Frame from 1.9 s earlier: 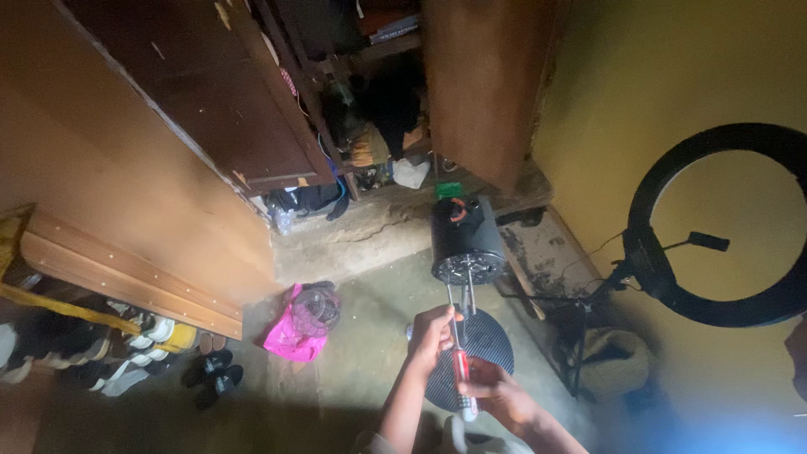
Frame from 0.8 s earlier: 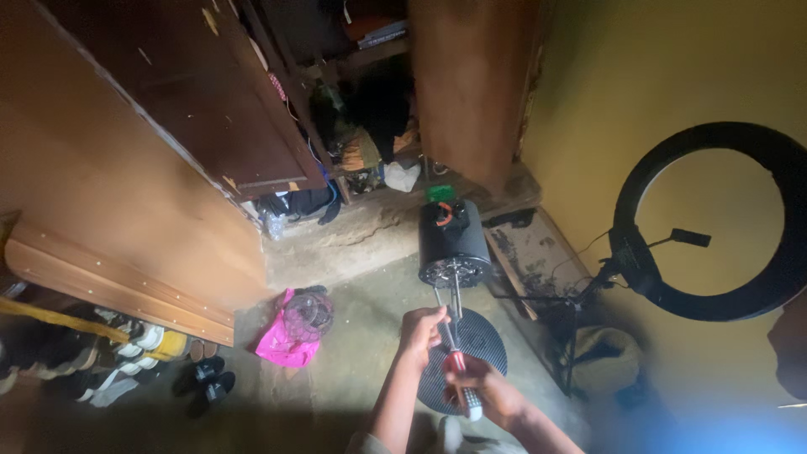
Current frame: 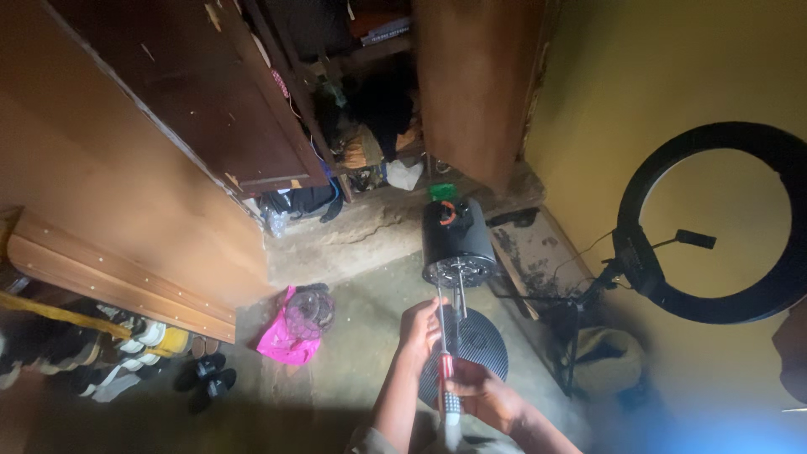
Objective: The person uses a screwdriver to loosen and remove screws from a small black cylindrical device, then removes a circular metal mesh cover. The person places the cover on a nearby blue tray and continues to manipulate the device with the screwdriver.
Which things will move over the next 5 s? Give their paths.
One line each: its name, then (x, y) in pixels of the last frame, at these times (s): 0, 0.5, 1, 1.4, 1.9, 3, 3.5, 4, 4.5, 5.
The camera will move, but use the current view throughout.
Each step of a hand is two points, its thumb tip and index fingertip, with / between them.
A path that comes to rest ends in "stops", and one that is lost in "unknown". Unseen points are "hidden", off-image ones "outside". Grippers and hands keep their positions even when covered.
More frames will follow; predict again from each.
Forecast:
red-handled screwdriver: (446, 357) (452, 359) (463, 372) (469, 381) (475, 391) (500, 389) (494, 379) stops
left hand: (437, 301)/(445, 304) (435, 292)/(439, 293) (441, 301)/(445, 305) (442, 307)/(450, 310) (444, 308)/(445, 311) (434, 317)/(438, 331) (453, 311)/(468, 310) (457, 309)/(467, 304) stops
right hand: (449, 384)/(438, 368) (437, 390)/(449, 390) (448, 405)/(467, 407) (456, 415)/(474, 413) (464, 428)/(485, 426) (487, 424)/(500, 421) (485, 415)/(496, 408) (479, 411)/(488, 404) (481, 412)/(488, 409) (481, 413)/(487, 411)

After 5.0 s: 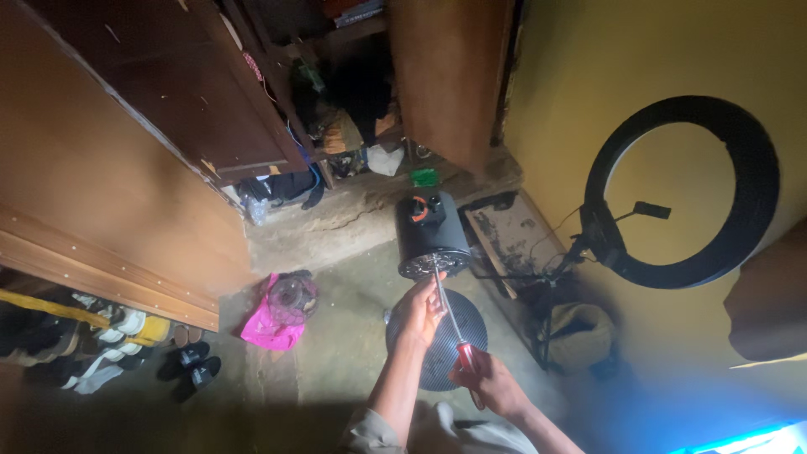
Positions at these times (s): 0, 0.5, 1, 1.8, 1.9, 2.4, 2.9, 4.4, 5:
red-handled screwdriver: (462, 344) (462, 337) (460, 335) (456, 328) (455, 327) (455, 324) (459, 323) (446, 321) (450, 319)
right hand: (452, 376)/(459, 374) (451, 367)/(459, 364) (448, 362)/(456, 361) (447, 357)/(460, 355) (446, 356)/(457, 352) (470, 333)/(447, 338) (457, 343)/(463, 335) (440, 350)/(434, 345) (466, 347)/(449, 332)

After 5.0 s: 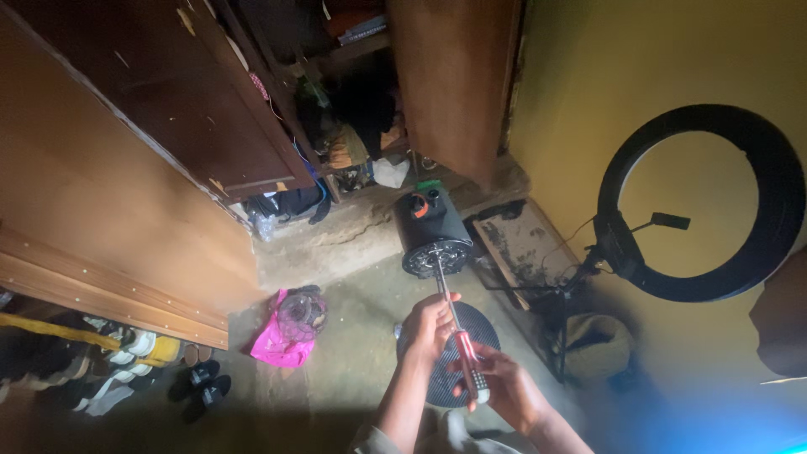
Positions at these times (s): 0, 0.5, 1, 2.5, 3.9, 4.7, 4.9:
left hand: (445, 296)/(455, 297) (445, 294)/(454, 296) (444, 296)/(453, 294) (443, 291)/(448, 289) (435, 273)/(442, 274) stops
right hand: (477, 362)/(459, 346) (471, 362)/(461, 342) (468, 373)/(464, 345) (471, 373)/(457, 346) (471, 372)/(467, 348) (475, 365)/(470, 346) (464, 379)/(476, 345)

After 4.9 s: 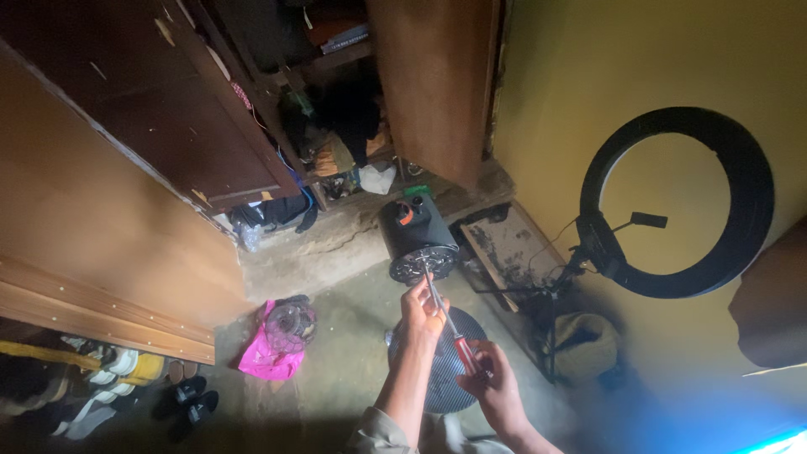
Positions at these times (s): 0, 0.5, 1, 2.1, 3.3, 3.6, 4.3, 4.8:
red-handled screwdriver: (459, 339) (465, 344) (465, 354) (460, 347) (460, 347) (462, 347) (443, 351) (445, 347)
left hand: (422, 275)/(429, 276) (421, 279)/(426, 284) (415, 295)/(423, 301) (421, 290)/(425, 289) (423, 289)/(428, 288) (424, 291)/(428, 289) (430, 293)/(446, 289) (437, 294)/(448, 288)
right hand: (456, 381)/(467, 346) (468, 384)/(476, 350) (486, 383)/(470, 360) (476, 373)/(463, 355) (477, 373)/(465, 356) (479, 373)/(466, 356) (454, 376)/(436, 350) (452, 375)/(437, 362)

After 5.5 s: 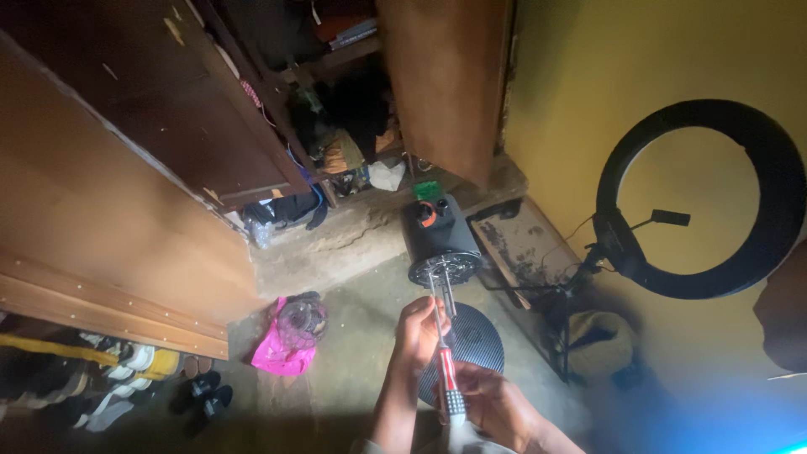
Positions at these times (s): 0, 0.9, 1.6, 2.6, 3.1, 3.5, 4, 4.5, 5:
left hand: (431, 300)/(437, 305) (425, 295)/(431, 298) (425, 299)/(432, 300) (426, 303)/(438, 304) (419, 289)/(427, 283) (421, 280)/(429, 279) stops
right hand: (460, 386)/(441, 376) (451, 396)/(437, 373) (459, 405)/(433, 368) (447, 402)/(436, 381) (448, 408)/(436, 369) (456, 411)/(440, 377) (454, 414)/(454, 388) (449, 393)/(442, 384) (468, 386)/(457, 375)

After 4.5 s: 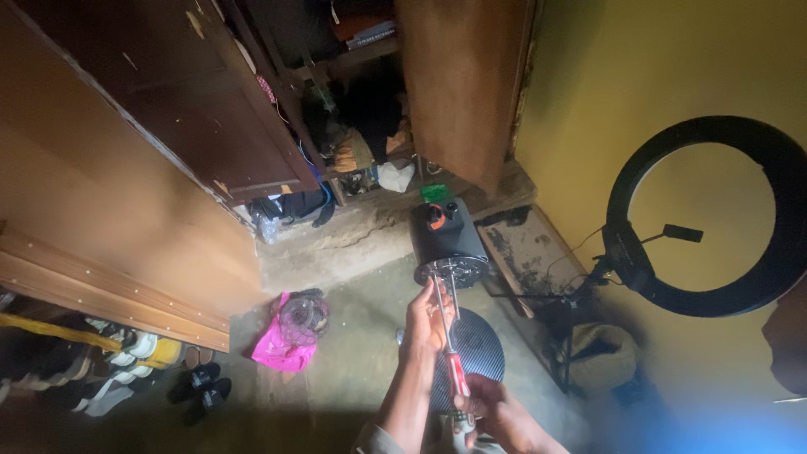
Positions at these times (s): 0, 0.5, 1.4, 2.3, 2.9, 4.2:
red-handled screwdriver: (454, 357) (463, 358) (501, 367) (503, 373) (496, 361) (485, 346)
left hand: (428, 279)/(439, 282) (428, 280)/(437, 282) (441, 314)/(442, 314) (463, 306)/(470, 305) (452, 303)/(467, 306) (469, 315)/(472, 323)
right hand: (454, 396)/(446, 387) (473, 390)/(462, 379) (514, 414)/(500, 395) (515, 415)/(499, 397) (512, 395)/(489, 386) (485, 394)/(493, 349)

